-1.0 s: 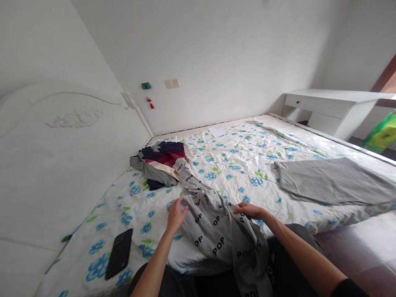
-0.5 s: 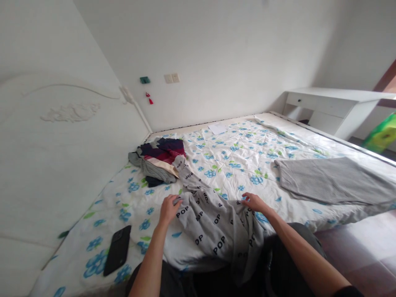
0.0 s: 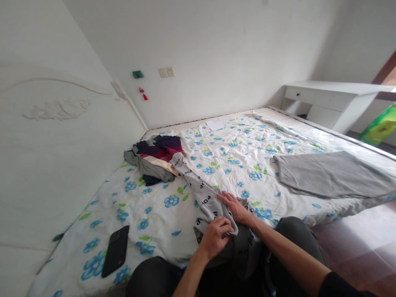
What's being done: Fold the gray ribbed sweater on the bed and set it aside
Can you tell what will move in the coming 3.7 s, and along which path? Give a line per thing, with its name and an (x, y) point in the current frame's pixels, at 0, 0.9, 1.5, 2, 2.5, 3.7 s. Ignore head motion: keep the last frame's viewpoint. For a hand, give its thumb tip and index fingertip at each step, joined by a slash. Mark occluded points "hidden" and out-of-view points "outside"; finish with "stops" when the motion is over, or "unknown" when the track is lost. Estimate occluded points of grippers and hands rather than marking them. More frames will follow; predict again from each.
gray sweater with black POP lettering: (222, 218) (221, 219) (222, 219) (221, 218) (220, 217) (217, 236)
left hand: (229, 234)/(234, 234) (199, 206)/(204, 204) (191, 217)/(194, 210) (185, 205)/(180, 201) (216, 227)/(212, 222) (195, 235)/(200, 227)
right hand: (227, 213)/(216, 196) (235, 190)/(231, 190) (237, 201)/(236, 200) (208, 246)/(204, 251) (217, 209)/(207, 201) unknown

